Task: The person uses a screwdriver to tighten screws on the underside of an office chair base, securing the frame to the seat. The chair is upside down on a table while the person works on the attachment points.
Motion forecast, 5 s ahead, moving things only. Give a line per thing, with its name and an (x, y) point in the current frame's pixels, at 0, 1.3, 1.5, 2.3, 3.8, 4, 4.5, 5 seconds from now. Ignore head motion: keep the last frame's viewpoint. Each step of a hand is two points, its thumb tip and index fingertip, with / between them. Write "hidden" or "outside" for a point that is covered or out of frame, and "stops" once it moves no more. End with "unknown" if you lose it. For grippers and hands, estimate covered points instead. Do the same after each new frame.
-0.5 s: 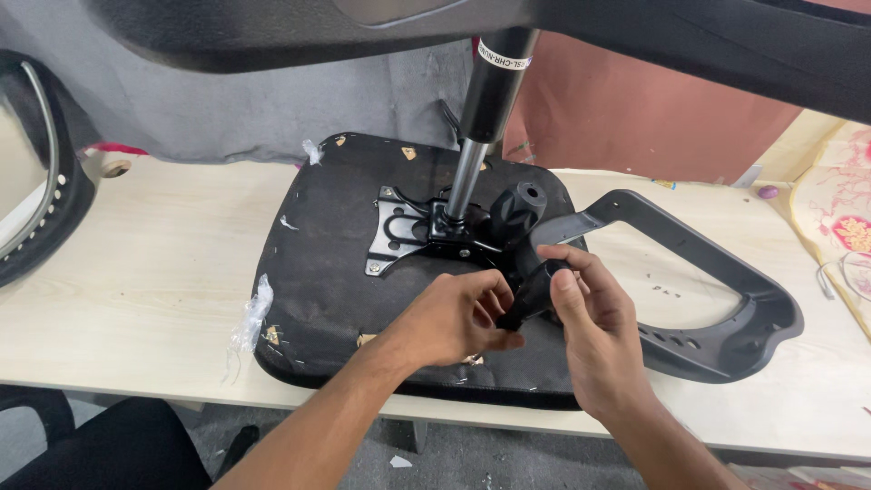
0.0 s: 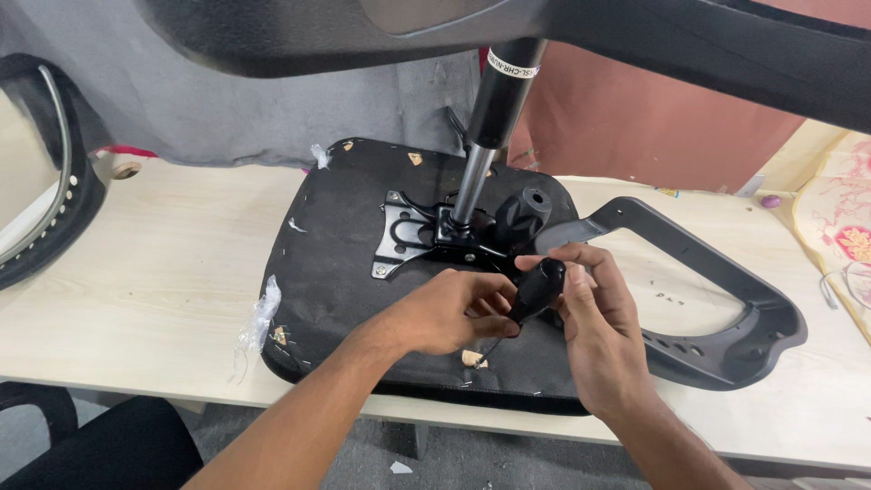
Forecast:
left hand: (517, 335)/(517, 314) (496, 372)/(472, 366) (501, 370)/(474, 364) (498, 371)/(476, 366) (486, 370)/(486, 363) (489, 372)/(479, 364) stops
right hand: (578, 268)/(550, 259) (558, 274)/(557, 249) (568, 274)/(559, 246) (557, 289)/(565, 272) (560, 293)/(561, 269) (578, 289)/(555, 266) (567, 298)/(557, 274) (573, 291)/(545, 267)

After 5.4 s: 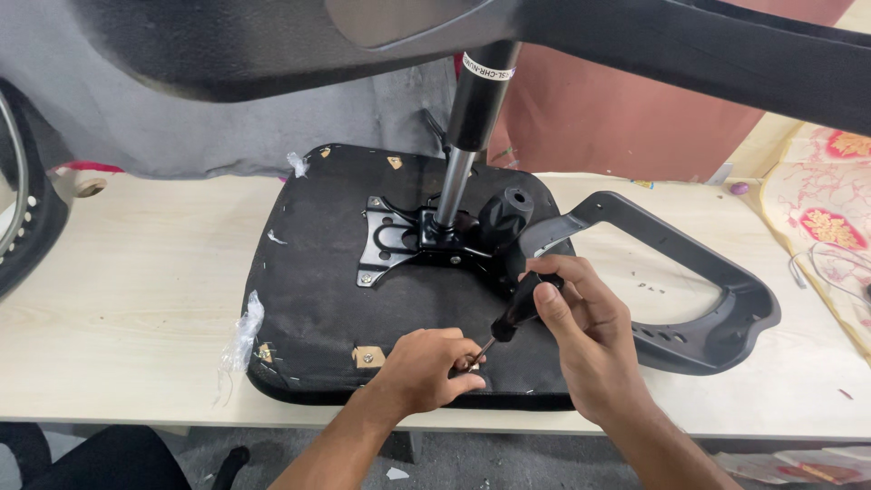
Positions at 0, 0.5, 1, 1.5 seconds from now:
right hand: (540, 288)/(526, 266) (554, 294)/(532, 271) (552, 297)/(530, 274) (572, 294)/(551, 275)

